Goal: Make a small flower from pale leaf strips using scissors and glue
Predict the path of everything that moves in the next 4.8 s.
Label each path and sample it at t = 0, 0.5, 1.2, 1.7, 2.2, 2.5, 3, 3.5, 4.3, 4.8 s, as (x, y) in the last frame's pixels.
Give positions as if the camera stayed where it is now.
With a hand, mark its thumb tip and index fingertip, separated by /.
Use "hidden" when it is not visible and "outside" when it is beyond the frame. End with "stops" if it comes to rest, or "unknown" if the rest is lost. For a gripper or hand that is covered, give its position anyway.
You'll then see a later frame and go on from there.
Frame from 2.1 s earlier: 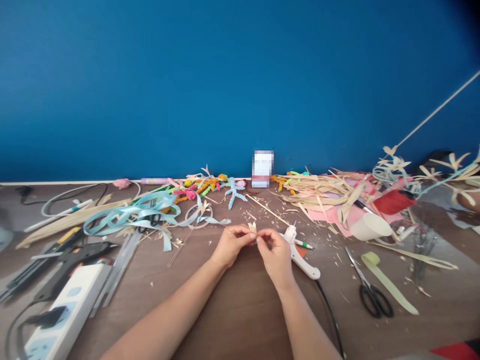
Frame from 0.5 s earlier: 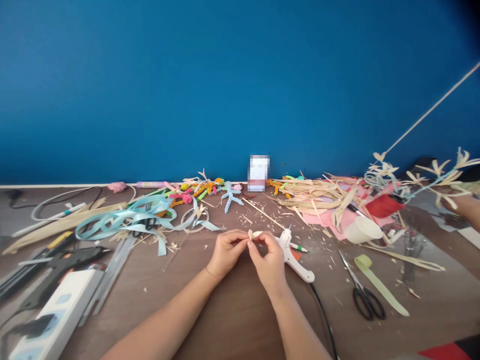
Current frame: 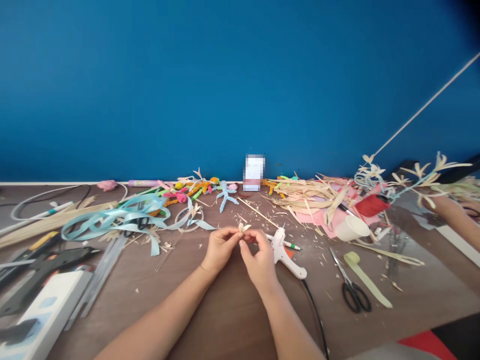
small pale leaf flower: (243, 228) (238, 220) (239, 219) (239, 219) (242, 224) (247, 227) (248, 228) (248, 230) (243, 227) (243, 229)
white hot glue gun: (283, 252) (283, 252) (283, 252) (283, 252) (283, 252) (283, 252) (283, 252) (283, 252) (280, 249) (292, 245)
small pale leaf petal: hidden hidden (281, 211) (271, 212) (245, 224) (250, 226) (251, 226) (252, 229) hidden hidden
right hand: (245, 241)/(244, 237) (274, 239)/(271, 231) (287, 215)/(283, 216) (270, 218)/(269, 217) (244, 232)/(244, 233) (248, 232)/(248, 233) (250, 232)/(250, 233) (250, 234)/(249, 236) (285, 260)/(287, 247) (297, 260)/(295, 246)

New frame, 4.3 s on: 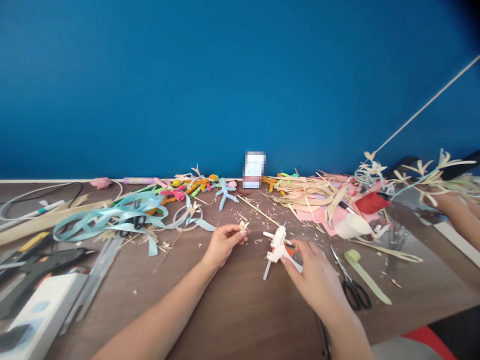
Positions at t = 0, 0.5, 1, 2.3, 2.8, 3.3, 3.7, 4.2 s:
small pale leaf flower: (244, 226) (243, 229) (247, 232) (249, 234) stops
white hot glue gun: (281, 249) (292, 245) (295, 258) (287, 257) (283, 257) (285, 256) stops
left hand: (246, 231)/(247, 232) (247, 234)/(247, 235) (249, 237)/(250, 235) stops
right hand: (286, 260)/(288, 246) (298, 259)/(296, 245) (293, 267)/(283, 265) (283, 264)/(278, 265) stops

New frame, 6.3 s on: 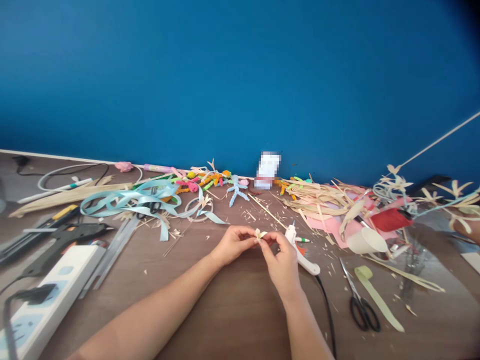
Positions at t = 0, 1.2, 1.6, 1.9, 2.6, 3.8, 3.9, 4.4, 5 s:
small pale leaf flower: (259, 235) (262, 241) (258, 232) (255, 230) (259, 238) (263, 247) (264, 247) (263, 250) (267, 254)
left hand: (260, 241)/(261, 239) (262, 243)/(264, 245) (260, 239)/(261, 239) (260, 238)/(262, 234) (262, 244)/(262, 244) (264, 249)/(266, 251) (264, 250)/(266, 252) (264, 258)/(264, 257) (266, 262)/(268, 256)
right hand: (263, 240)/(263, 241) (266, 242)/(266, 246) (263, 243)/(261, 241) (261, 242)/(259, 241) (262, 244)/(259, 245) (267, 248)/(269, 255) (268, 249)/(271, 256) (281, 248)/(280, 252) (269, 247)/(267, 253)

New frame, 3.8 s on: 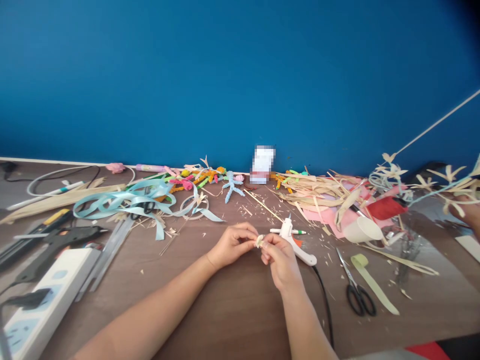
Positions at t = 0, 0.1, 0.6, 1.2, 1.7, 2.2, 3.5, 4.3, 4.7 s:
left hand: (259, 243)/(261, 245) (259, 244)/(261, 246) (259, 252)/(260, 250) (262, 256)/(263, 250) (259, 240)/(262, 238) (255, 237)/(261, 238) (255, 239)/(258, 242) (255, 239)/(258, 243) (258, 244)/(261, 247)
right hand: (262, 242)/(265, 249) (264, 243)/(267, 249) (276, 241)/(275, 245) (264, 241)/(263, 246) (262, 234)/(260, 238) stops

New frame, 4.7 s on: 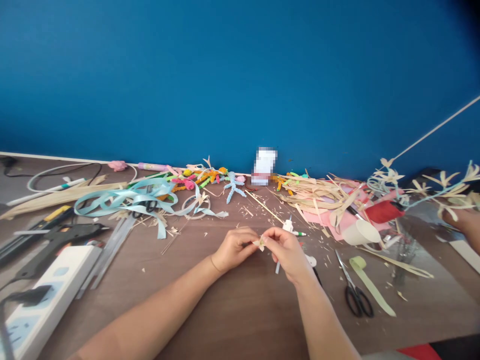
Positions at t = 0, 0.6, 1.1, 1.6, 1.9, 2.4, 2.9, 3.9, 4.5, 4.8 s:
small pale leaf flower: (260, 243) (262, 247) (266, 251) (262, 239) (248, 219) (252, 221) (253, 222) (254, 226) (273, 225) (266, 224)
left hand: (260, 244)/(263, 248) (262, 248)/(264, 252) (265, 254)/(266, 258) (262, 243)/(262, 245) (251, 225)/(250, 227) (257, 234)/(257, 231) (255, 230)/(255, 231) (254, 231)/(256, 235) (254, 229)/(254, 228) (257, 234)/(254, 225)
right hand: (262, 237)/(263, 241) (262, 234)/(266, 248) (262, 243)/(261, 245) (264, 220)/(262, 226) (264, 226)/(263, 226) (255, 233)/(255, 234) (255, 234)/(255, 234) (258, 237)/(256, 235) (265, 230)/(266, 231) (258, 232)/(260, 234)

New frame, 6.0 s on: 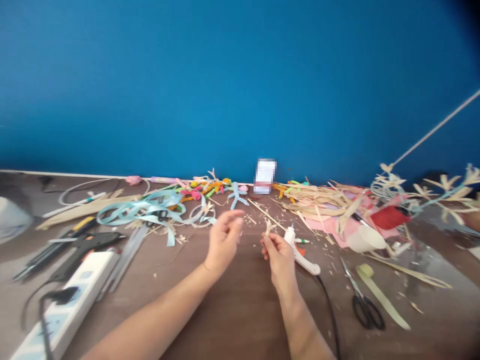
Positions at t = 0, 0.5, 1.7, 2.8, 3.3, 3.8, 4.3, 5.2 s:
small pale leaf flower: (269, 228) (262, 230) (295, 226) (262, 228) (264, 228) (269, 227) (251, 232) (244, 234)
flower stem with blue ribbon: (204, 213) (204, 213) (238, 228) (246, 239) (248, 239) (239, 235) (217, 233) (242, 236)
left hand: (241, 224)/(245, 216) (191, 226)/(191, 233) (242, 230)/(240, 234) (247, 241)/(249, 239) (250, 241)/(249, 244) (240, 234)/(238, 236) (218, 227)/(217, 234) (246, 239)/(243, 241)
right hand: (264, 235)/(261, 239) (258, 240)/(256, 238) (288, 231)/(285, 232) (258, 237)/(256, 239) (259, 237)/(258, 239) (264, 235)/(260, 234) (254, 242)/(252, 234) (249, 245)/(248, 243)

